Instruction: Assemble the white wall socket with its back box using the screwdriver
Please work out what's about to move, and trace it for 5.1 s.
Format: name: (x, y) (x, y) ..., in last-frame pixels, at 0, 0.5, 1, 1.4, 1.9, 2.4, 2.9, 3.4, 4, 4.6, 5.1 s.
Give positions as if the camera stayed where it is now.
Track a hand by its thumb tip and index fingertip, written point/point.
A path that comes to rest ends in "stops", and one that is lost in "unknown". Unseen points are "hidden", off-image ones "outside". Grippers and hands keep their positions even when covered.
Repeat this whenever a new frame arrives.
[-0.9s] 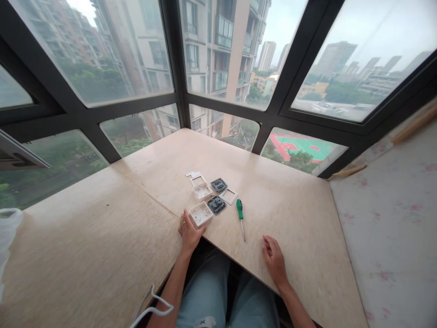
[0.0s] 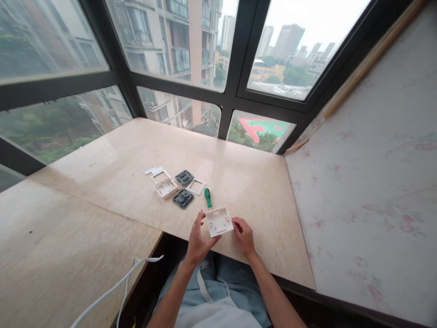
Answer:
white square back box: (219, 221) (237, 224) (235, 221) (233, 220) (236, 222) (239, 226) stops
left hand: (218, 234)/(201, 210) (236, 239)/(223, 213) (233, 232)/(222, 213) (232, 231)/(222, 213) (234, 233)/(223, 212) (233, 237)/(231, 215) (234, 239)/(231, 219) (234, 241)/(229, 222) (234, 243)/(230, 225) stops
right hand: (235, 225)/(231, 222) (241, 224)/(241, 219) (246, 215)/(243, 214) (245, 215)/(242, 214) (247, 215)/(245, 213) (246, 230)/(248, 221) (249, 234)/(249, 225) (249, 237)/(249, 226) stops

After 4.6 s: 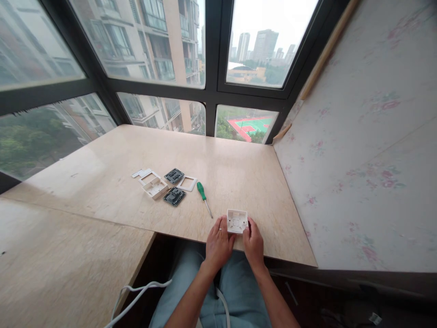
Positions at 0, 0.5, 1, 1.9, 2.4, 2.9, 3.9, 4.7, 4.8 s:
white wall socket with dark frame: (174, 196) (174, 196) (174, 196) (177, 198) (174, 199) (168, 198) (170, 201) stops
left hand: (232, 234)/(227, 217) (233, 233)/(226, 217) (191, 220)/(190, 213) (183, 201)/(172, 193) (179, 200)/(169, 194) (172, 198)/(166, 196) (177, 204)/(162, 196) stops
right hand: (248, 228)/(247, 218) (248, 227)/(247, 217) (248, 226)/(248, 218) (247, 225)/(248, 217) (242, 226)/(248, 215) (239, 229)/(248, 214) (228, 221)/(232, 210) (174, 211)/(176, 199) (174, 211)/(176, 201)

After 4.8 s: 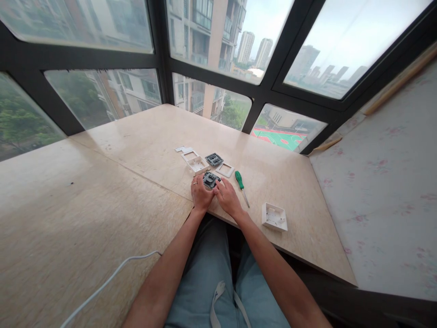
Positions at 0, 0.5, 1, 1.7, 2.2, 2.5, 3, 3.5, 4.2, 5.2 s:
white wall socket with dark frame: (211, 180) (211, 180) (205, 177) (203, 175) (271, 191) (284, 205) (292, 211) (296, 222) (286, 214) (280, 217)
left hand: (214, 184)/(204, 174) (216, 184)/(203, 175) (212, 181)/(197, 175) (209, 179)/(195, 177) (259, 187)/(260, 191) (266, 198)/(276, 205) (271, 208)/(286, 213) (272, 220)/(291, 227) (271, 220)/(258, 202) (270, 230)/(267, 204)
right hand: (215, 189)/(215, 181) (214, 188)/(215, 181) (215, 191)/(216, 181) (228, 212)/(223, 203) (279, 240)/(271, 236) (294, 247)/(287, 243) (319, 243)/(316, 236) (283, 235)/(302, 210) (280, 225)/(286, 205) (277, 231)/(279, 208)

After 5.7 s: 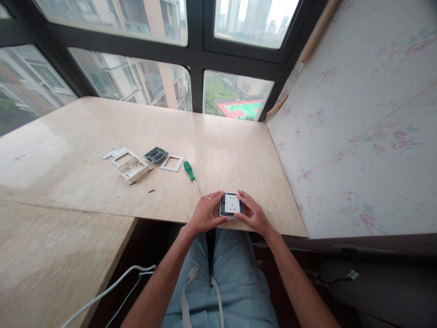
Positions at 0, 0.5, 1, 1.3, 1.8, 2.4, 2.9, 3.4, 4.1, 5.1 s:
left hand: (231, 219)/(224, 192) (225, 207)/(226, 192) (225, 206)/(225, 192) (224, 206)/(224, 192) (231, 221)/(222, 192) (229, 220)/(223, 193) (225, 208)/(224, 192) (225, 207)/(223, 192) (225, 208)/(226, 194) (228, 213)/(222, 193)

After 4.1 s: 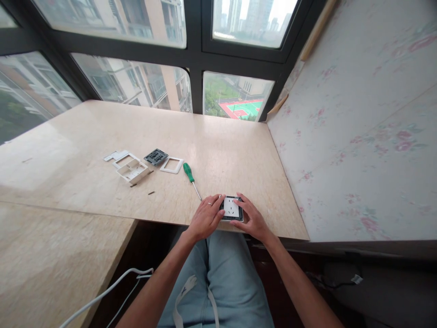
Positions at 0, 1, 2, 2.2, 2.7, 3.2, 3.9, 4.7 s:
left hand: (223, 210)/(225, 196) (227, 215)/(221, 195) (228, 221)/(223, 197) (228, 220)/(223, 197) (228, 225)/(223, 197) (228, 225)/(222, 195) (228, 225)/(222, 195) (221, 210)/(220, 194)
right hand: (232, 222)/(234, 201) (232, 223)/(234, 202) (233, 223)/(234, 202) (232, 223)/(235, 201) (233, 224)/(235, 202) (238, 221)/(243, 195) (237, 216)/(239, 197) (236, 219)/(239, 197)

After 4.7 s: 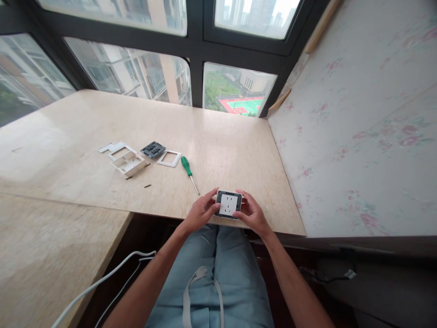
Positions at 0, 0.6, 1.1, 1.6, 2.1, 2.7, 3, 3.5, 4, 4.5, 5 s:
left hand: (219, 204)/(218, 189) (219, 204)/(218, 189) (219, 205)/(218, 190) (219, 205)/(218, 191) (219, 203)/(218, 189) (225, 217)/(218, 185) stops

